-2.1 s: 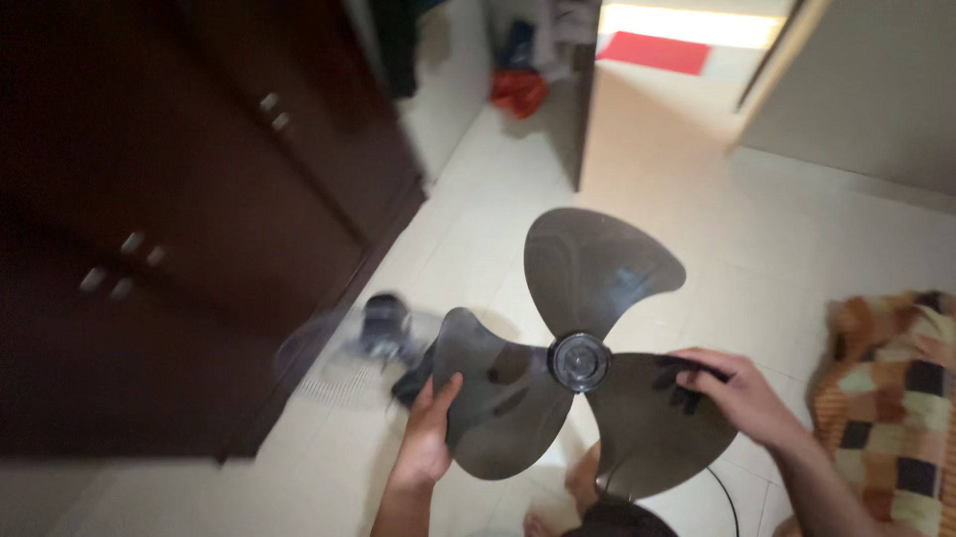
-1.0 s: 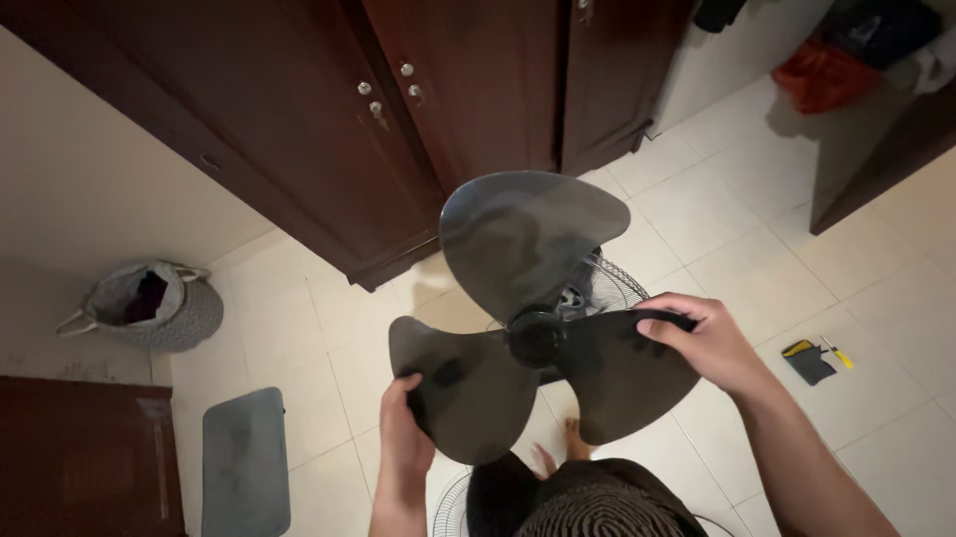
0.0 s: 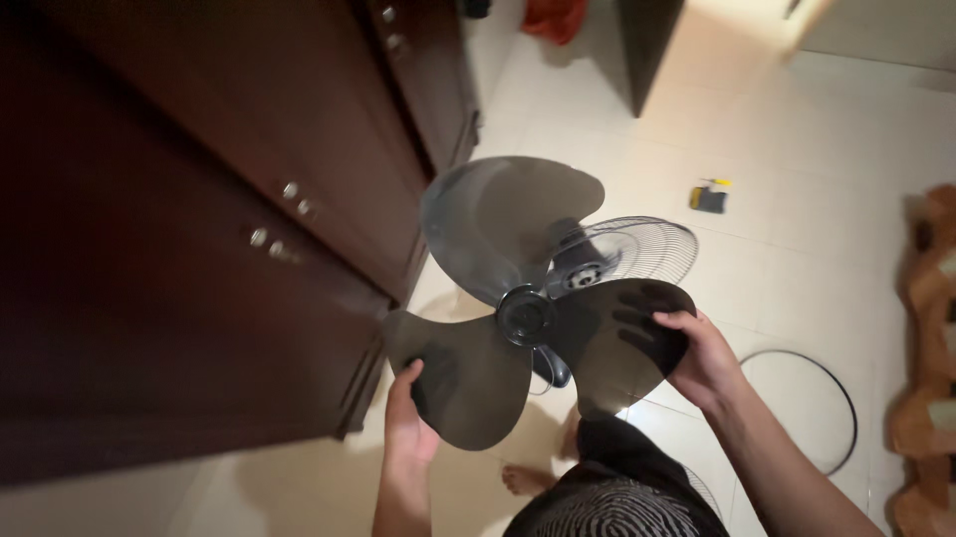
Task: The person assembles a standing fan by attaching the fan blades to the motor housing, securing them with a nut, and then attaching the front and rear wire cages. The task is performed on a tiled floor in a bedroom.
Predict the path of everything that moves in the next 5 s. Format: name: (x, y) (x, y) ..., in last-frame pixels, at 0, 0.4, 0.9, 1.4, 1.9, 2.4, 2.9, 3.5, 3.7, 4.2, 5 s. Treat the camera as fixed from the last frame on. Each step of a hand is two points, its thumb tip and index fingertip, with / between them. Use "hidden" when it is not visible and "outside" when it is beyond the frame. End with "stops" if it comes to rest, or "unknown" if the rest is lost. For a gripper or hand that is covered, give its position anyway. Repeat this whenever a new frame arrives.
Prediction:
dark three-blade fan propeller: (524, 315) (531, 304) (656, 320) (806, 470) (813, 510) (687, 430) (657, 406) (647, 382) (647, 382) (656, 378) (664, 367)
left hand: (416, 362)/(434, 350) (420, 336)/(437, 326) (534, 377)/(545, 356) outside (624, 343)/(637, 309) (577, 279)/(578, 284) (640, 285)/(633, 265) (623, 304)/(637, 278) (623, 305)/(638, 279) (623, 307)/(636, 278) (627, 310)/(634, 271)
right hand: (659, 316)/(639, 293) (674, 321)/(665, 296) (646, 361)/(717, 318) (799, 529)/(851, 463) outside/(816, 498) (679, 448)/(670, 428) (641, 409)/(643, 406) (636, 386)/(635, 388) (639, 386)/(642, 390) (639, 375)/(652, 380) (647, 374)/(680, 364)

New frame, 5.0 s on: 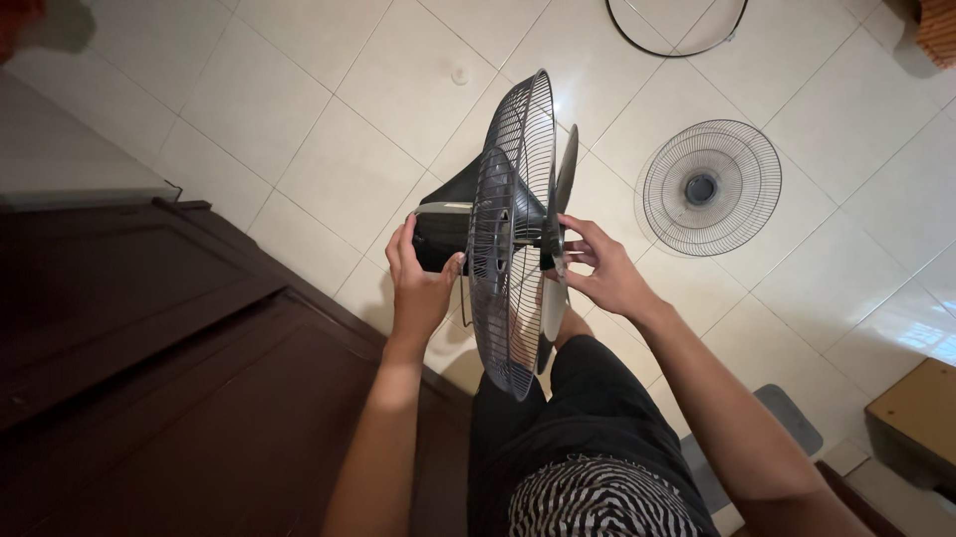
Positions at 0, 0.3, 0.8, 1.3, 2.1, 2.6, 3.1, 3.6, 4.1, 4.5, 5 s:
dark three-blade fan propeller: (551, 242) (545, 242) (543, 242) (545, 239) (554, 226) (558, 224) (559, 219) (557, 216) (562, 214) stops
left hand: (463, 255)/(410, 215) (469, 256)/(414, 215) (472, 253)/(418, 212) (481, 254)/(428, 215) (488, 251)/(432, 209) (488, 256)/(424, 202) (483, 252)/(421, 199) (452, 221)/(425, 194) (452, 221)/(424, 194) (446, 221)/(422, 196) (441, 214)/(411, 186)
right hand: (553, 273)/(556, 215) (544, 273)/(550, 212) (551, 268)/(544, 215) (550, 262)/(549, 215) (550, 255)/(550, 212) (560, 244)/(556, 212) (558, 249)/(551, 213) (555, 244)/(548, 207) (559, 243)/(553, 213) (560, 252)/(560, 236) (568, 255)/(562, 244)

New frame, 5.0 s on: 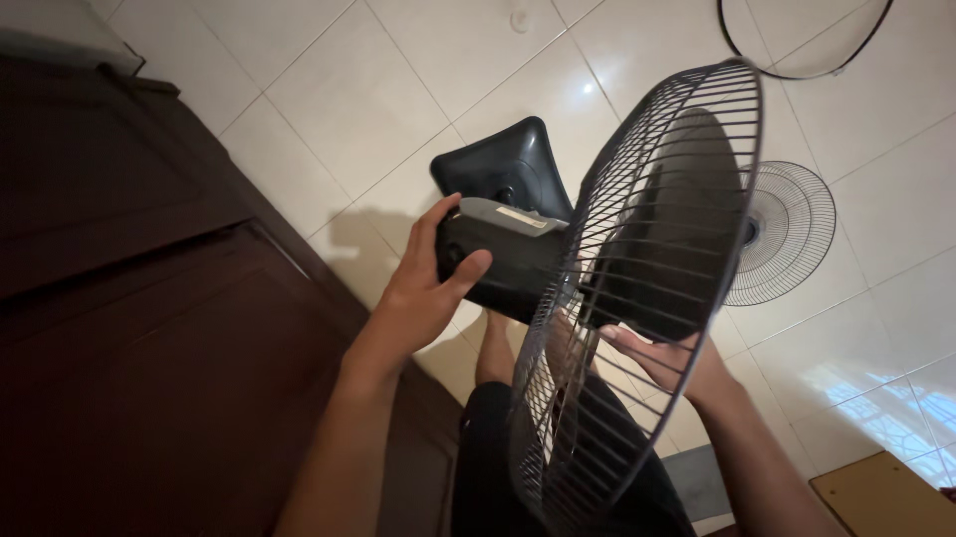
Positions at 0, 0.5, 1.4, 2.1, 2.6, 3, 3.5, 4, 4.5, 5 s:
left hand: (488, 254)/(458, 195) (494, 262)/(452, 194) (463, 338)/(430, 287) (591, 465)/(579, 465) (783, 490)/(745, 457) (953, 514)/(929, 472) outside outside outside outside
right hand: (605, 341)/(604, 326) (619, 340)/(608, 335) (620, 414)/(690, 327) outside outside outside outside outside outside outside

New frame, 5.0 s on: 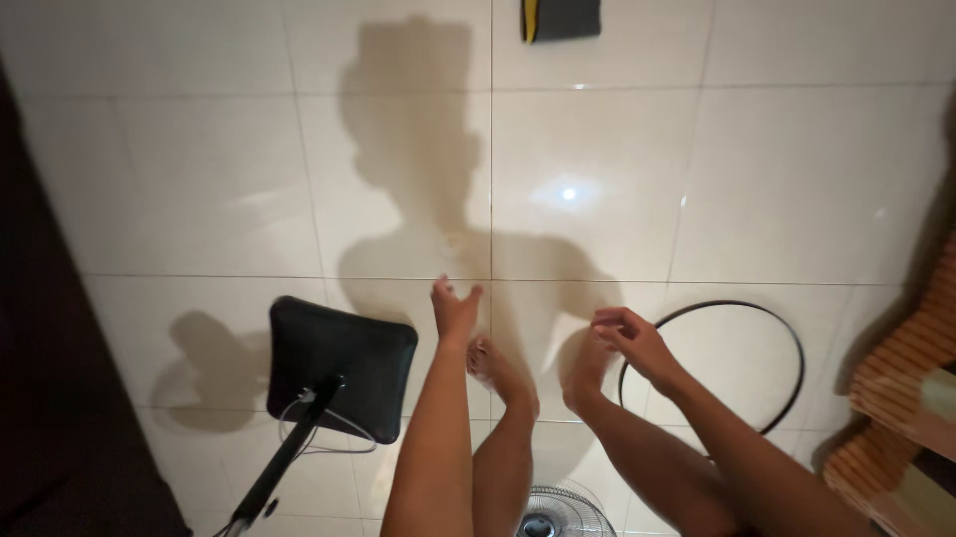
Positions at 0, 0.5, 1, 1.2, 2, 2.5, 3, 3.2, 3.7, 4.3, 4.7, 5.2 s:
white plastic blade nut: (453, 243) (444, 268) (516, 289) (557, 366) outside outside outside outside outside outside outside outside
left hand: (479, 287)/(443, 276) (457, 276)/(432, 253) (533, 312)/(500, 279) (586, 449)/(555, 381) unknown
right hand: (601, 328)/(596, 315) (581, 321)/(578, 310) (601, 323)/(583, 325) (641, 399)/(604, 405) unknown

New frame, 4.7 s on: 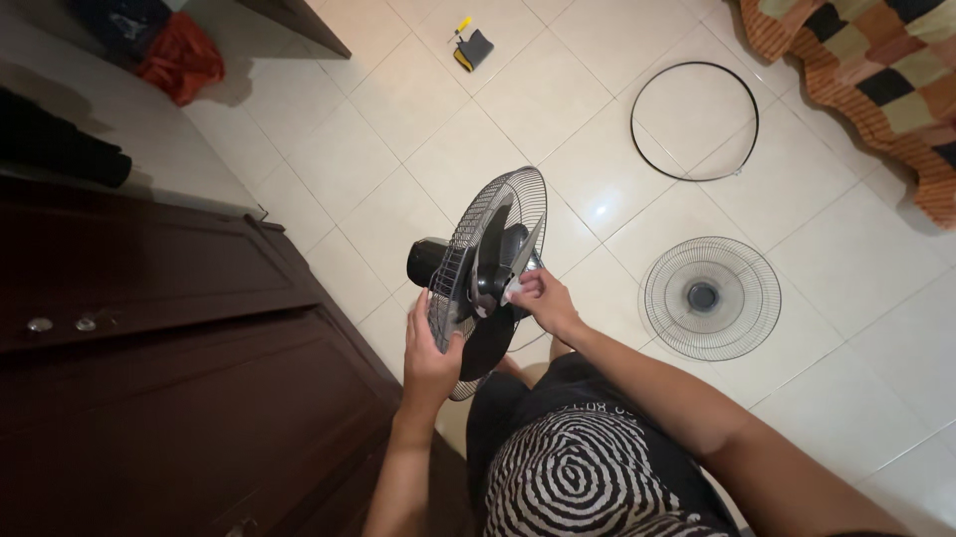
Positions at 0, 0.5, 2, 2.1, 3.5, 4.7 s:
left hand: (455, 333)/(424, 291) (439, 314)/(421, 281) (447, 273)/(430, 244) (446, 272)/(429, 244) (445, 273)/(427, 244) (436, 270)/(418, 239)

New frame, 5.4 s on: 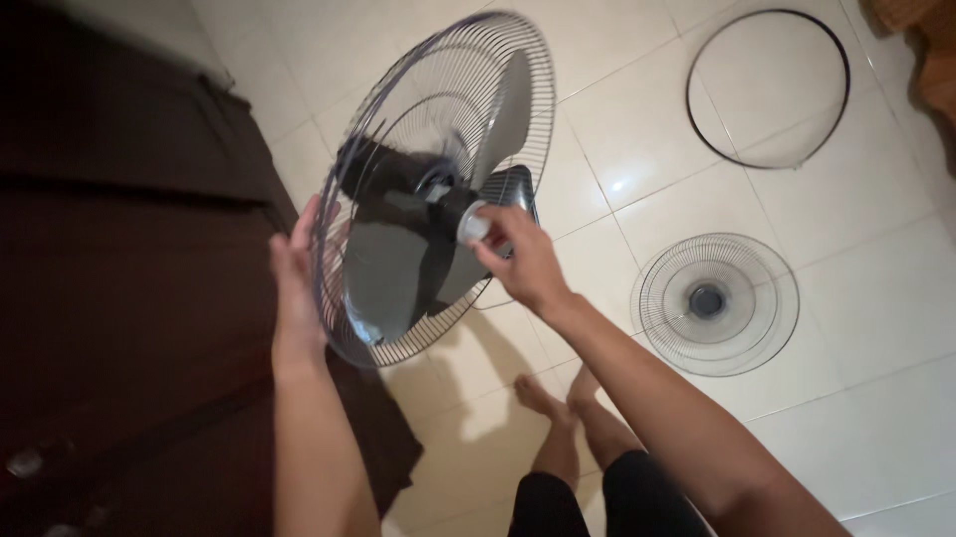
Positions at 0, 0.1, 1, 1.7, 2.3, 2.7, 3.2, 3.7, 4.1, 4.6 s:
dark three-blade fan propeller: (456, 212) (456, 212) (456, 212) (456, 212) (456, 212) (502, 203) stops
white plastic blade nut: (475, 224) (484, 218) (516, 214) (526, 218) (527, 220) (529, 224) (528, 223) (529, 228) (523, 222) (522, 218)
left hand: (271, 236)/(326, 207) (302, 283)/(343, 241) (449, 381)/(379, 351) (433, 369)/(408, 348) (485, 362)/(459, 360) (451, 342)/(456, 344) stops
right hand: (472, 244)/(480, 212) (485, 234)/(489, 206) (522, 234)/(531, 200) (529, 238)/(538, 204) (526, 236)/(536, 202) (529, 242)/(537, 214) (526, 243)/(543, 211) (524, 238)/(543, 212) (519, 238)/(536, 210) (525, 223)/(535, 213)

